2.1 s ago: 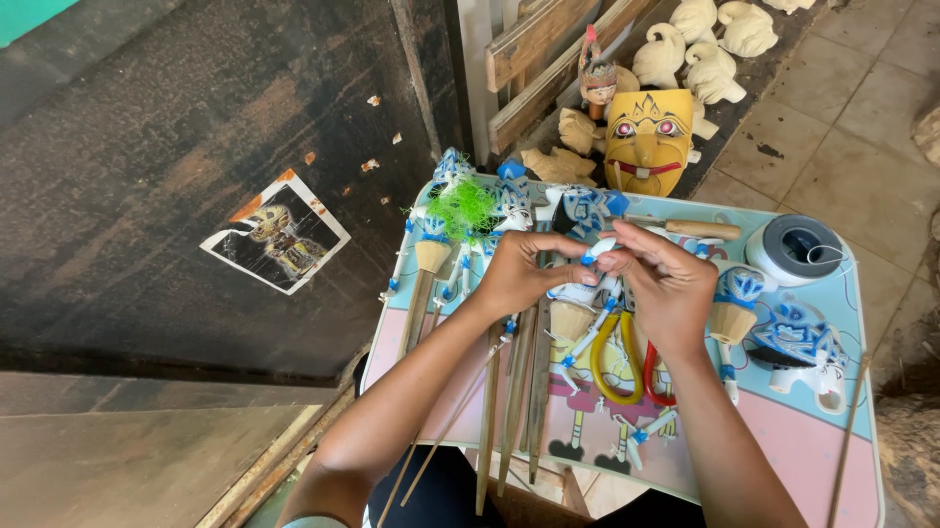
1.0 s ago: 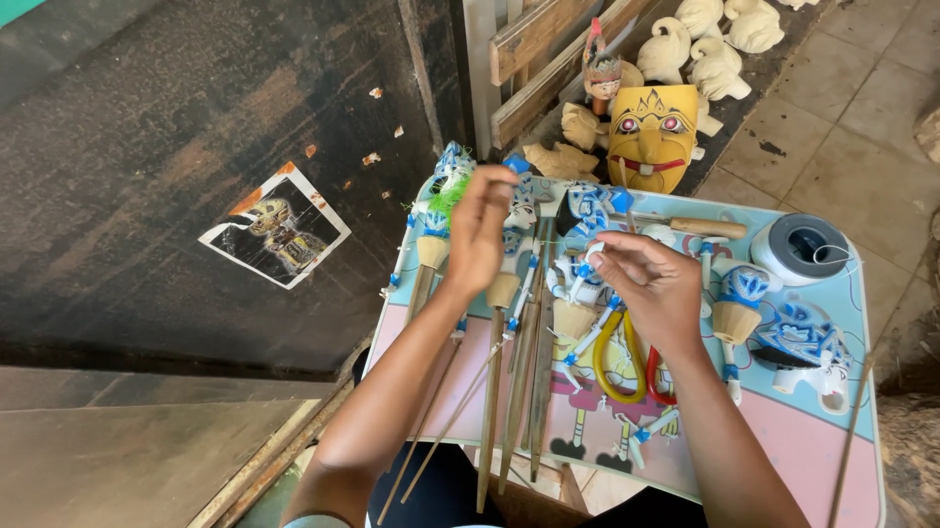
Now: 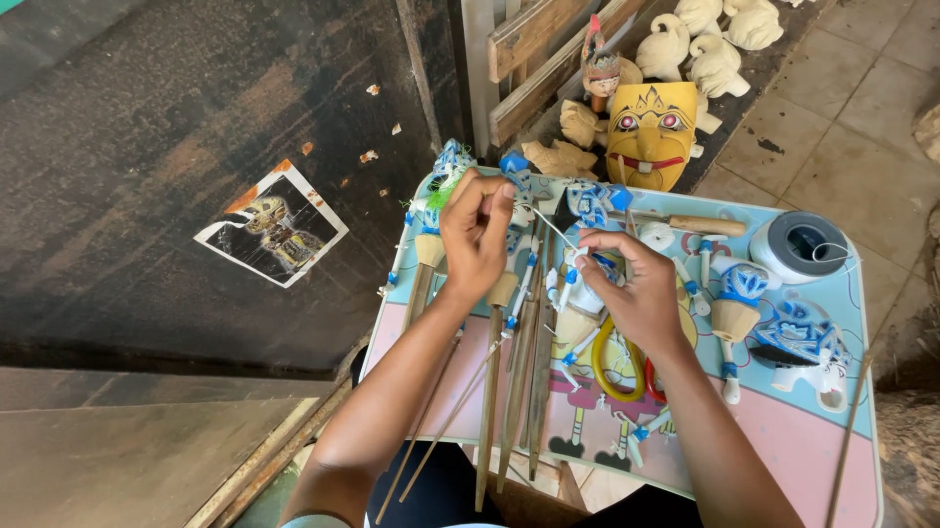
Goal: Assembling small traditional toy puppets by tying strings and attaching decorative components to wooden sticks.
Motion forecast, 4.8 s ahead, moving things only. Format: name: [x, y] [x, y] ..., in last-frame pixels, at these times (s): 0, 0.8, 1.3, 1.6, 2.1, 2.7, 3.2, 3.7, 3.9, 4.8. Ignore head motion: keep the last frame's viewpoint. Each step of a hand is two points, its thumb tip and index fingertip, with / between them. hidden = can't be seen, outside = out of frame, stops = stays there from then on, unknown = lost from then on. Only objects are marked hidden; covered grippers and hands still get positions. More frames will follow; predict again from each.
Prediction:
blue and white wooden puppet torso with strung arms: [589, 295] [594, 301] [601, 298] [610, 292] [636, 283] [626, 271] [613, 278] [630, 312] [632, 312] [582, 284]
left hand: [504, 185]/[515, 201] [448, 175]/[466, 187] [506, 174]/[467, 138] [574, 266]/[563, 268] [576, 285]/[595, 275] [589, 313]/[603, 261] [577, 262]/[591, 209] [579, 265]/[585, 258] [578, 276]/[588, 255] [555, 245]/[560, 246]
right hand: [579, 259]/[579, 241] [585, 269]/[583, 258] [592, 264]/[587, 256] [608, 256]/[605, 248] [628, 243]/[626, 235] [608, 240]/[601, 242] [593, 252]/[582, 246] [597, 267]/[589, 262] [584, 272]/[588, 285] [571, 296]/[573, 244]

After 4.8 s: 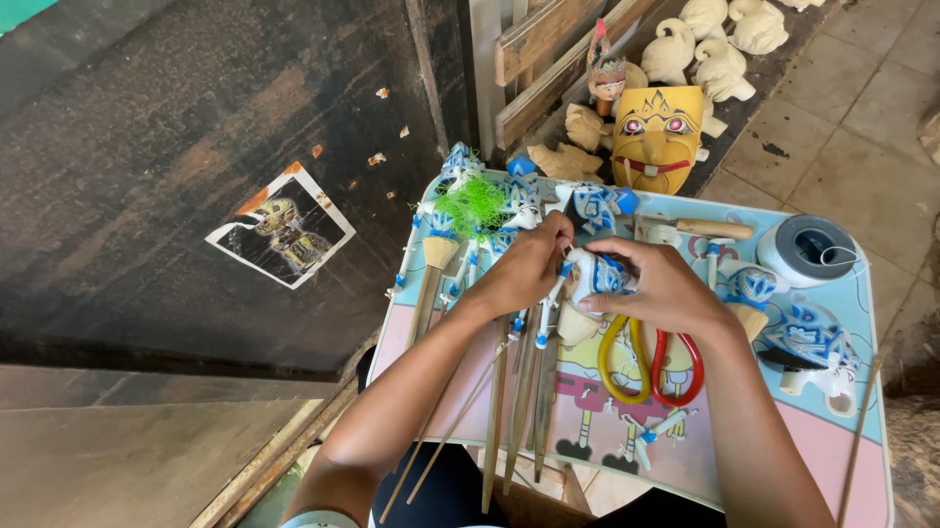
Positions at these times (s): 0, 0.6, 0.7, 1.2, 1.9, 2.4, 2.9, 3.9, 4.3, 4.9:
blue and white wooden puppet torso with strung arms: [592, 286] [590, 266] [588, 262] [582, 256] [582, 260] [591, 277] [595, 280] [597, 296] stops
left hand: [565, 247]/[569, 248] [554, 220]/[564, 228] [550, 218]/[560, 226] [527, 204]/[541, 212] [530, 214]/[539, 218] [559, 222]/[563, 232] [560, 236]/[566, 241] [577, 249]/[590, 235] [559, 218]/[572, 207] [599, 264]/[590, 263]
right hand: [581, 298]/[583, 247] [577, 281]/[598, 215] [576, 285]/[600, 213] [586, 286]/[609, 221] [583, 272]/[592, 215] [604, 257]/[596, 246] [606, 250]/[592, 264] [581, 270]/[578, 254] [589, 256]/[586, 252] [609, 241]/[600, 238]

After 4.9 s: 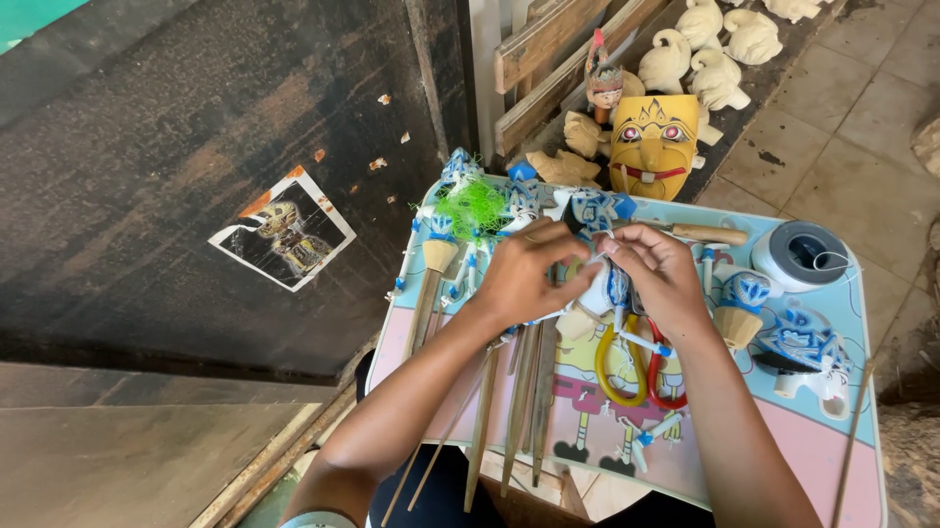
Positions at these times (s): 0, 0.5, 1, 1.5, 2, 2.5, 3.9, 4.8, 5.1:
left hand: [597, 267]/[588, 267] [554, 222]/[558, 196] [540, 232]/[543, 160] [591, 256]/[595, 279] [582, 249]/[578, 273] [580, 264]/[576, 265] [577, 261]/[580, 260] [588, 255]/[586, 286] [581, 273]/[579, 281]
right hand: [607, 245]/[599, 243] [639, 225]/[632, 224] [648, 221]/[641, 219] [627, 229]/[625, 225] [575, 259]/[583, 253] [589, 249]/[601, 244] [593, 259]/[585, 256] [591, 249]/[596, 239] [586, 252]/[593, 241]

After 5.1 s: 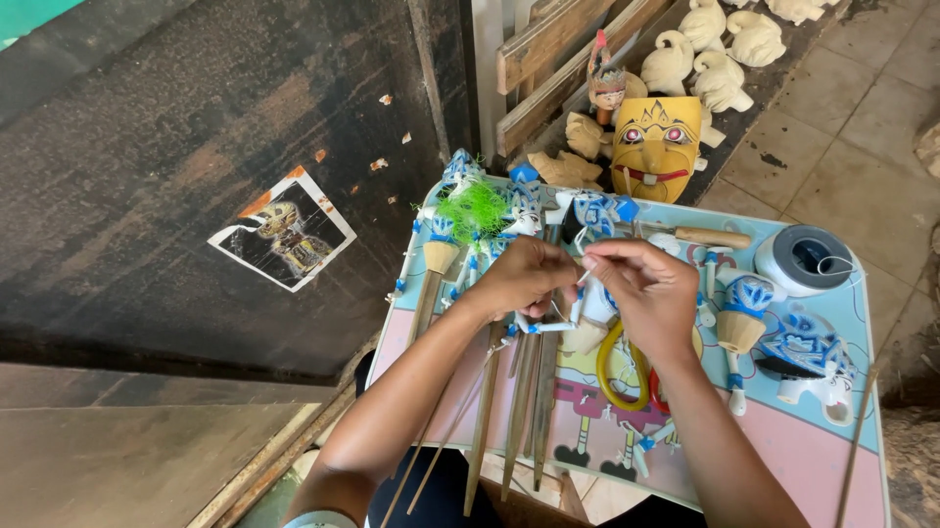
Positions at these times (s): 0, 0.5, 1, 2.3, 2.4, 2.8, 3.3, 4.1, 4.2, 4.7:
left hand: [581, 275]/[580, 284] [578, 274]/[579, 274] [579, 268]/[579, 271] [584, 266]/[587, 254] [583, 263]/[588, 252] [583, 260]/[587, 248] [579, 255]/[583, 252] [586, 257]/[583, 250] [586, 262]/[589, 255] [580, 268]/[581, 257]
right hand: [587, 255]/[593, 244] [592, 259]/[591, 242] [584, 264]/[587, 245] [596, 264]/[601, 253] [595, 265]/[600, 254] [598, 264]/[604, 252] [600, 263]/[607, 251] [603, 263]/[616, 251] stops

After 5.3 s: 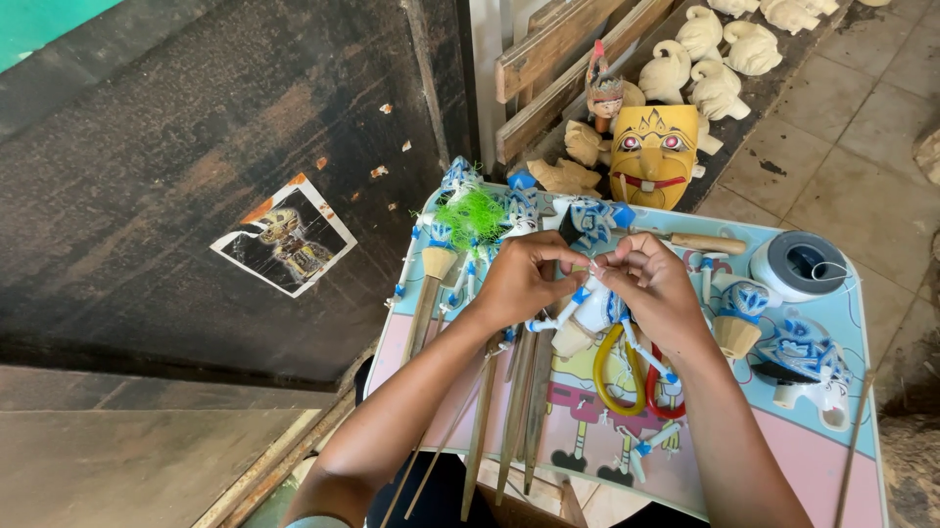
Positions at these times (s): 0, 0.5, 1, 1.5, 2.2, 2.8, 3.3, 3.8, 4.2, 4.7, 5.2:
left hand: [582, 274]/[589, 261] [588, 274]/[589, 264] [584, 267]/[587, 265] [576, 264]/[584, 259] [564, 262]/[577, 246] [562, 254]/[574, 243] [560, 245]/[570, 240] [552, 237]/[559, 238] [505, 198]/[514, 200] [483, 201]/[494, 200] [553, 285]/[544, 292]
right hand: [600, 274]/[613, 259] [601, 275]/[609, 268] [606, 279]/[595, 271] [581, 276]/[579, 247] [585, 264]/[585, 260] [591, 263]/[587, 259] [593, 261]/[589, 258] [599, 262]/[592, 258] [604, 261]/[594, 259] [618, 258]/[610, 263] [624, 256]/[618, 263]

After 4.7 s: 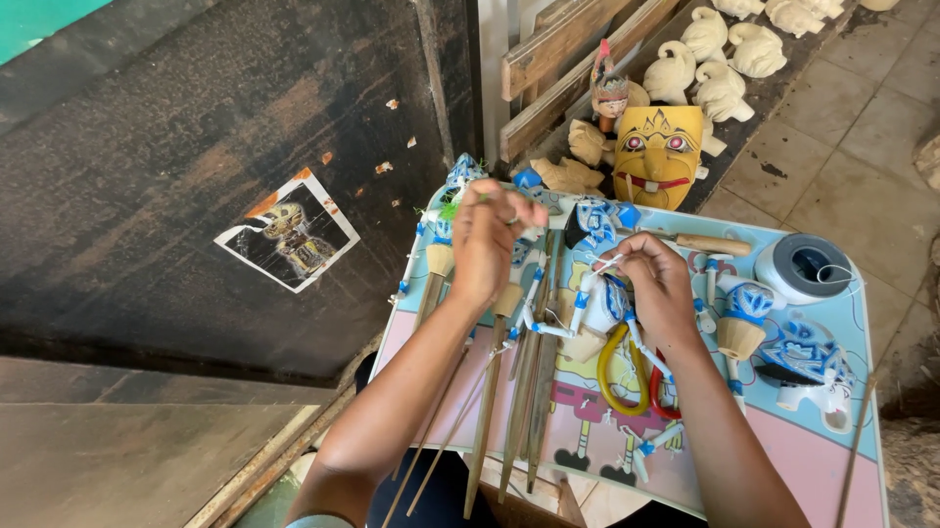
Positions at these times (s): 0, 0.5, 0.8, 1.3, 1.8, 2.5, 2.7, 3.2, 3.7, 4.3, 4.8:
left hand: [491, 198]/[503, 196] [558, 284]/[549, 290] [592, 264]/[612, 238] [591, 245]/[600, 242] [555, 212]/[559, 209] [599, 275]/[598, 260] [601, 269]/[604, 253] stops
right hand: [624, 257]/[617, 262] [631, 255]/[624, 262] [628, 255]/[621, 261] [583, 275]/[583, 260] [580, 276]/[575, 268] [598, 258]/[599, 253] [599, 258]/[602, 253] [609, 253]/[609, 251] [629, 241]/[619, 239] [635, 240]/[623, 237] [612, 248]/[604, 255]

